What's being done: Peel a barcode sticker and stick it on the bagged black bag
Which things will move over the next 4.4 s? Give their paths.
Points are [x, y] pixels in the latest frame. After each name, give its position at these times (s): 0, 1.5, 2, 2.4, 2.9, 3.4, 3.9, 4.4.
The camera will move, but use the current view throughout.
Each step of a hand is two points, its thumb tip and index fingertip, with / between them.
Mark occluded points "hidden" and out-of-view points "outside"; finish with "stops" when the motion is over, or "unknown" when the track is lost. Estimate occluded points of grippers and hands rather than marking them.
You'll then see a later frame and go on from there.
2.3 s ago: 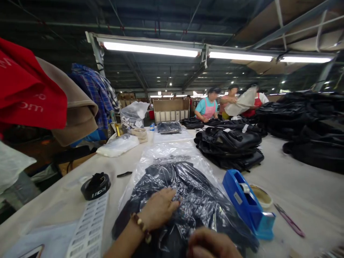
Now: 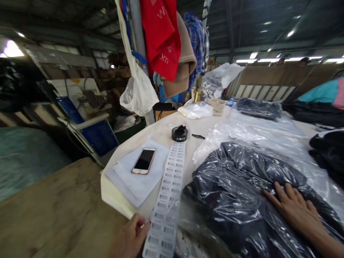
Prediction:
left hand: [149, 222]/[144, 232] [163, 230]/[167, 233] [164, 228]/[169, 233] [162, 223]/[170, 234] [161, 218]/[170, 237] [163, 219]/[171, 241] [164, 221]/[172, 238] [162, 222]/[173, 242]

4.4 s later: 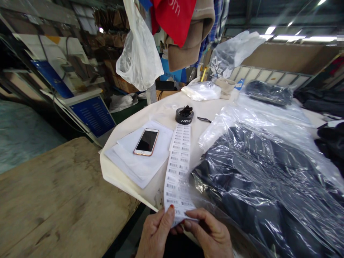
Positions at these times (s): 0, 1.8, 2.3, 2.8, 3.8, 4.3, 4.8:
strip of barcode stickers: [177, 176] [180, 177] [233, 123] stops
small white barcode sticker: hidden hidden hidden [232, 231] [250, 243] [260, 249] [307, 190]
left hand: [174, 206]/[184, 223] [175, 197]/[184, 213] [165, 205]/[158, 211] [234, 230]/[232, 226] unknown
right hand: [187, 222]/[186, 218] [195, 232]/[186, 229] unknown

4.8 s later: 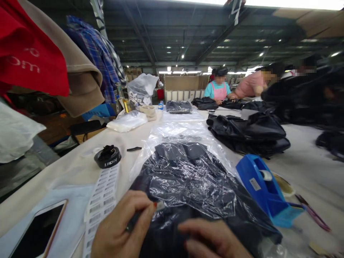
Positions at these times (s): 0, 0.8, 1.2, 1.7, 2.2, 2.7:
small white barcode sticker: [159, 206] [186, 152] [185, 158] stops
left hand: [158, 193]/[157, 202] [188, 150]/[186, 153] [186, 156]/[185, 159] stops
right hand: [190, 214]/[180, 200] [178, 185]/[170, 172] [177, 185]/[170, 177] stops

